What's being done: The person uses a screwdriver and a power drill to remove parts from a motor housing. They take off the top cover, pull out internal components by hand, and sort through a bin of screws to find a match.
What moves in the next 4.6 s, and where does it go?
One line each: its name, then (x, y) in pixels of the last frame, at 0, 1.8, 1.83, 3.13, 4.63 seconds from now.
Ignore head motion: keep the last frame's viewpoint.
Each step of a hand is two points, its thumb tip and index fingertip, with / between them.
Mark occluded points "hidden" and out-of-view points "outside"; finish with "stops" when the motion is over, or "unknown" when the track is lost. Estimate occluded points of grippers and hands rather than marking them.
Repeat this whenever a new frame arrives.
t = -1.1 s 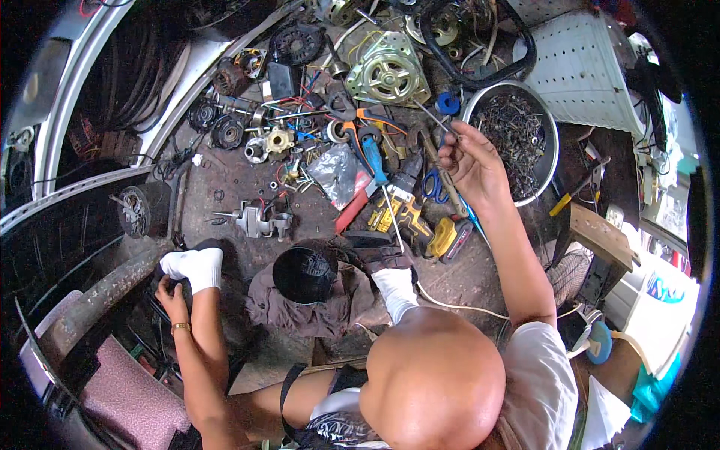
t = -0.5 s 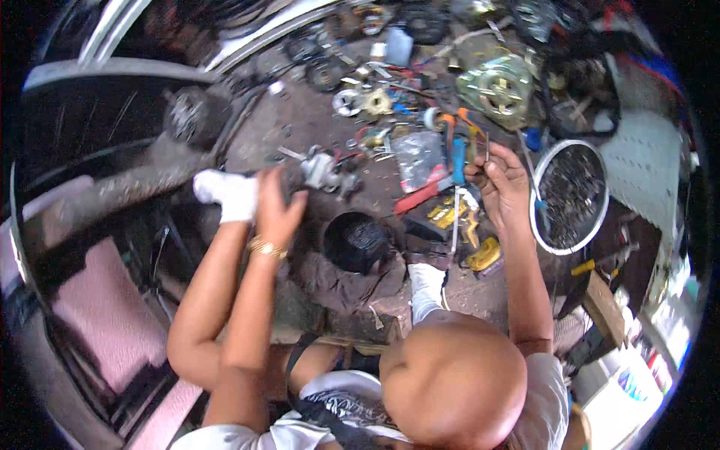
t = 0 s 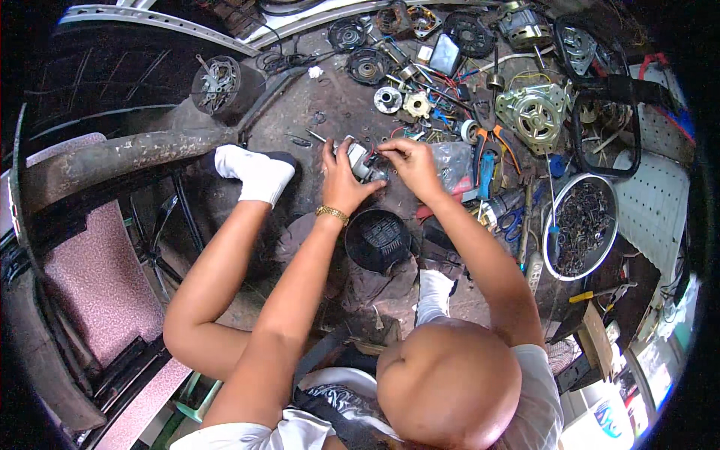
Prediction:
long thin screw: (375, 154) (382, 169) (382, 169) (368, 160) hidden
left hand: (379, 184)/(346, 138) (375, 176)/(344, 142) (375, 176)/(345, 141) (371, 170)/(341, 140) (378, 189)/(346, 136)
right hand: (386, 154)/(381, 146) (387, 176)/(391, 161) (387, 175)/(391, 159) (368, 164)/(372, 156) (389, 168)/(372, 139)

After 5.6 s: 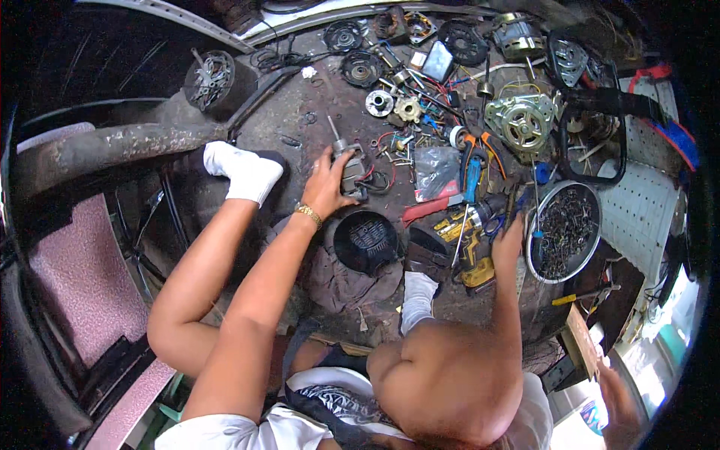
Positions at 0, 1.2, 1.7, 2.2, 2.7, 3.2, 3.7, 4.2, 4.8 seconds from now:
clear plastic bag: (436, 171) (436, 171) (436, 171) (433, 179) (429, 182) (421, 184) (438, 185) stops
rusty metal bar: (512, 206) (392, 140) (516, 212) (511, 209) stops
left hand: (351, 201)/(348, 148) (347, 203)/(343, 151) (378, 176)/(362, 133) (452, 221)/(454, 184) (454, 239)/(457, 198) (456, 209)/(443, 165) (402, 131)/(417, 113) (370, 126)/(382, 98) (363, 185)/(329, 143)
right hand: (500, 226)/(517, 209) (409, 148)/(401, 132) (515, 224)/(523, 210) (469, 180)/(462, 164) (469, 186)/(467, 177) (454, 158)/(451, 132) (461, 172)/(458, 151) (431, 171)/(428, 163) (412, 145)/(409, 147)

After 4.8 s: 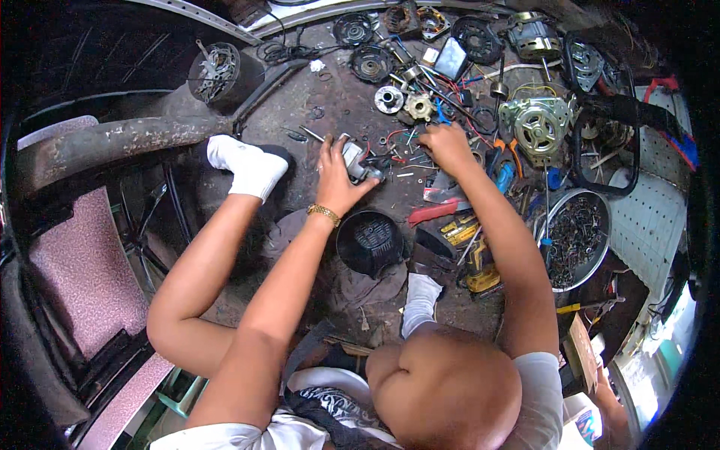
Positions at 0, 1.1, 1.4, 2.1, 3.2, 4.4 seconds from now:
yellow cordless drill: (469, 238) (469, 238) (469, 238) (469, 238) (469, 238) (539, 271)
left hand: (376, 182)/(343, 137) (380, 185)/(348, 139) (380, 184)/(346, 139) (379, 183)/(345, 139) (375, 173)/(326, 140) (375, 172)/(326, 137)
right hand: (428, 144)/(425, 145) (375, 156)/(369, 152) (372, 155)/(368, 151) (381, 160)/(381, 155) (355, 148)/(367, 134) (517, 290)/(534, 269)

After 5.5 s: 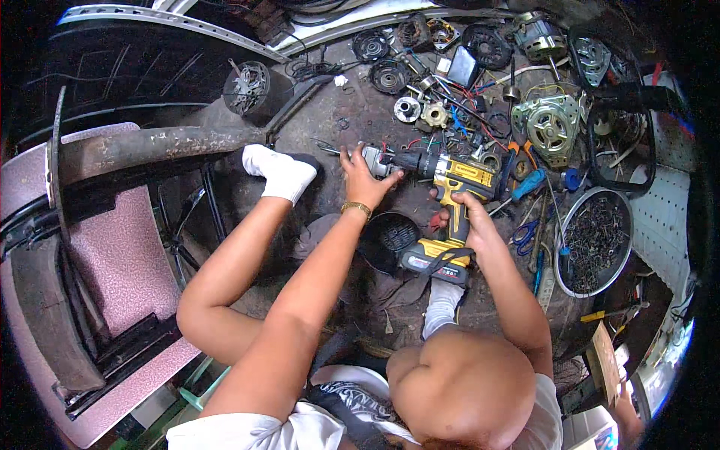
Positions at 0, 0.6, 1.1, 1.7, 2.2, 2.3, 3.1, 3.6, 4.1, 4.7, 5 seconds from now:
yellow cordless drill: (458, 187) (459, 175) (460, 174) (458, 167) (501, 245) (485, 247) (456, 245) stops
long thin screw: hidden hidden hidden hidden hidden hidden hidden hidden hidden (428, 181) (386, 189)
left hand: (399, 175)/(358, 143) (400, 175)/(359, 144) (401, 175)/(358, 142) (400, 175)/(357, 140) (369, 183)/(372, 137) (373, 181)/(373, 141) (384, 172)/(355, 146) (389, 172)/(374, 144) (410, 165)/(423, 145) (360, 185)/(354, 170) (387, 194)/(387, 198)
right hand: (454, 196)/(439, 187) (453, 183)/(440, 180) (455, 181)/(441, 178) (457, 178)/(443, 174) (510, 269)/(519, 239) (498, 272)/(500, 244) (425, 180)/(421, 175) (582, 206)/(587, 202) (471, 173)/(471, 170) (437, 174)/(435, 167) (394, 186)/(391, 180)

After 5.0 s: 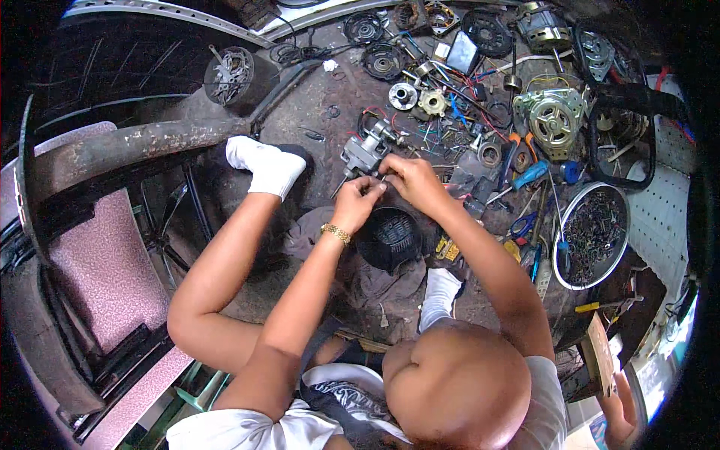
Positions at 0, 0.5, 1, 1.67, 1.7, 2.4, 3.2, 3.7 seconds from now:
small grey electric motor: (368, 148) (368, 148) (367, 148) (369, 148) (369, 148) (382, 152) (376, 151) (376, 151)
yellow cordless drill: (452, 242) (452, 242) (452, 242) (452, 242) (452, 242) (463, 232) (468, 183) (465, 175)
long thin screw: (381, 180) (381, 165) (378, 165) (384, 155) (383, 155) hidden hidden hidden
left hand: (383, 185)/(382, 189) (379, 182)/(368, 176) (366, 178)/(349, 143) (369, 176)/(348, 144) (370, 176)/(348, 144) (384, 177)/(363, 131) (384, 175)/(360, 135) (383, 172)/(359, 135)
right hand: (390, 178)/(387, 171) (389, 164)/(391, 160) (385, 161)/(388, 157) (390, 153)/(393, 150) (388, 154)/(391, 151) (470, 252)/(487, 213) (464, 195)/(452, 191) (460, 190)/(447, 181)

